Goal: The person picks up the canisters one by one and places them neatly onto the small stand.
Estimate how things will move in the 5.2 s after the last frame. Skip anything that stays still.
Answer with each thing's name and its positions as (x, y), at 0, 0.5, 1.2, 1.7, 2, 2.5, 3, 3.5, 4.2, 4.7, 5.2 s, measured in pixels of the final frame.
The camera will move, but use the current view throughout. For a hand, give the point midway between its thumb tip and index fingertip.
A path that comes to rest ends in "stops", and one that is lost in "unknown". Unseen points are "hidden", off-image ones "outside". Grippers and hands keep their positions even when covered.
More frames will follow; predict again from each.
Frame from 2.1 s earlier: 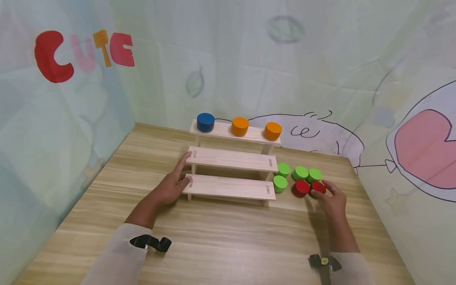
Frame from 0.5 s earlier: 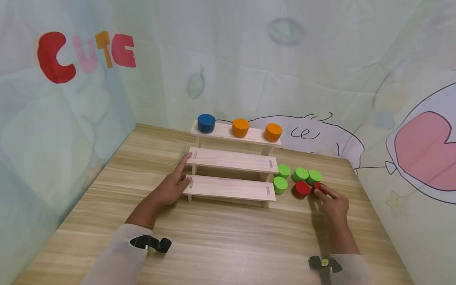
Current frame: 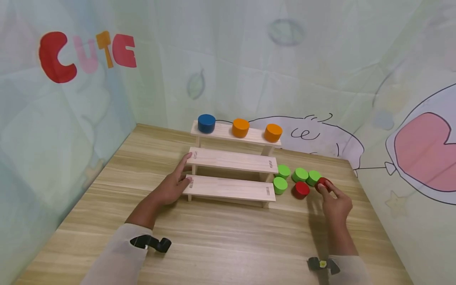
red round canister: (323, 184) (328, 178) (323, 168) (310, 158) (304, 156) (281, 153) (258, 150) (232, 150) (209, 151) (203, 153) (203, 152)
right hand: (313, 183) (320, 174) (316, 165) (303, 156) (298, 156) (273, 153) (251, 149) (224, 149) (200, 147) (193, 151) (193, 151)

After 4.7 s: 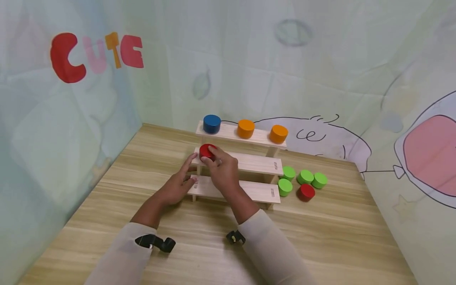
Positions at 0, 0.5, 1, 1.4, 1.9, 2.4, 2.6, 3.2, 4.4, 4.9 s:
right hand: (198, 151) (198, 151) (205, 155) (217, 164) (237, 168) (263, 168) (273, 168) (289, 173) (301, 184) (295, 188)

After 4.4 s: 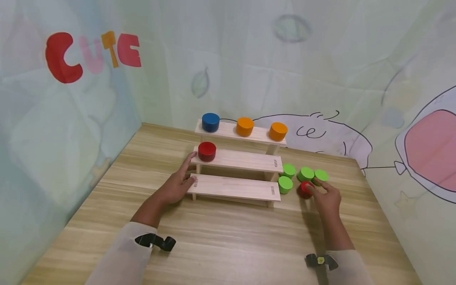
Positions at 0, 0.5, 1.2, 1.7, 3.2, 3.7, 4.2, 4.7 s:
red round canister: (306, 189) (307, 189) (307, 189) (307, 188) (303, 167) (292, 157) (263, 153) (244, 154)
right hand: (301, 182) (296, 186) (295, 188) (295, 187) (294, 165) (281, 154) (252, 152) (234, 152)

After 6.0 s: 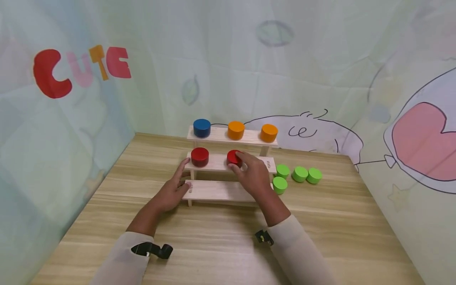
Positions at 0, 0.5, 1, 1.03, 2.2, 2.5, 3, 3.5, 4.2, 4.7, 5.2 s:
green round canister: (280, 185) (280, 185) (280, 185) (280, 185) (280, 185) (280, 185) (280, 185) (279, 185) (279, 185) (281, 182) (287, 173)
right hand: (224, 158) (227, 159) (240, 161) (241, 161) (270, 171) (272, 175) (271, 181) (271, 185) (270, 186) (272, 181) (278, 173)

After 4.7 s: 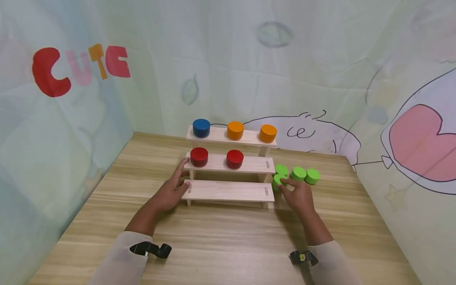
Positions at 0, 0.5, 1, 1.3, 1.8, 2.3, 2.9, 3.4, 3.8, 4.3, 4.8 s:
green round canister: (280, 182) (286, 173) (294, 165) (291, 163) (282, 160) (270, 159) stops
right hand: (271, 181) (277, 173) (284, 167) (282, 166) (273, 161) (261, 160) (258, 161) (260, 160) (265, 162) (276, 159) (282, 162)

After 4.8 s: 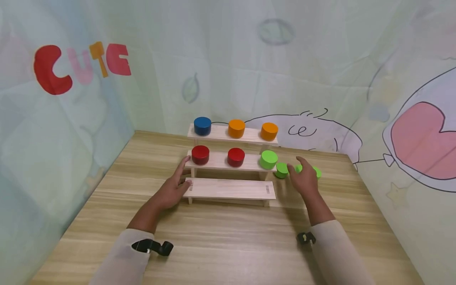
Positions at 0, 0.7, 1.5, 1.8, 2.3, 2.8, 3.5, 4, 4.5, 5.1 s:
green round canister: (317, 173) (317, 173) (313, 174) (313, 174) (313, 175) (317, 172) (318, 153) (304, 147) (285, 144) (260, 146)
right hand: (283, 160) (301, 166) (302, 172) (301, 172) (302, 173) (307, 169) (307, 152) (294, 146) (276, 145) (252, 149)

